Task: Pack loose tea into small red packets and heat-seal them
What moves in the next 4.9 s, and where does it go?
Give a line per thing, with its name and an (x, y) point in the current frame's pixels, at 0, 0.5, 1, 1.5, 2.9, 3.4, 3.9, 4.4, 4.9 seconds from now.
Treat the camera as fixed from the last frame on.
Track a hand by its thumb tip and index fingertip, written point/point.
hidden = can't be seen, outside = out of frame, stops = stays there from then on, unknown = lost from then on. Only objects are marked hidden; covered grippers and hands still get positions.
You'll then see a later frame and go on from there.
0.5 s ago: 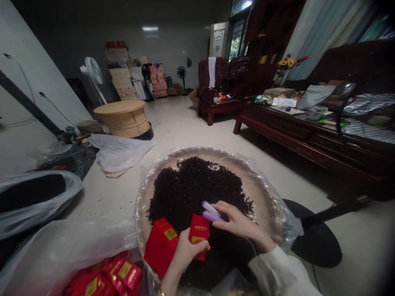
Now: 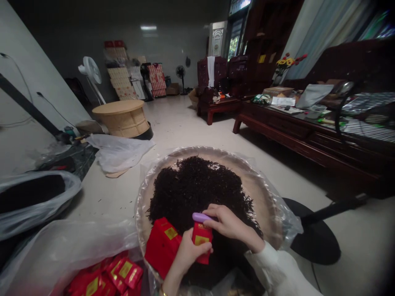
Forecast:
purple heat-sealing iron: (207, 219) (205, 222) (205, 222) (205, 222) (217, 212) stops
red tea packet with gold label: (202, 242) (201, 248) (200, 250) (200, 251) (201, 251) (199, 254) (130, 249) hidden hidden
left hand: (214, 243)/(207, 233) (191, 218)/(207, 228) (189, 216)/(209, 234) (189, 217)/(209, 232) (196, 221)/(198, 226) (194, 221)/(194, 235) (166, 224)/(158, 216) (161, 226)/(162, 223) (179, 227)/(183, 230)
right hand: (203, 221)/(203, 226) (200, 223)/(204, 231) (198, 224)/(202, 232) (199, 223)/(203, 231) (199, 219)/(200, 219) (201, 227)/(201, 233) (181, 228)/(173, 229) (203, 220)/(197, 220) (183, 241)/(171, 226)

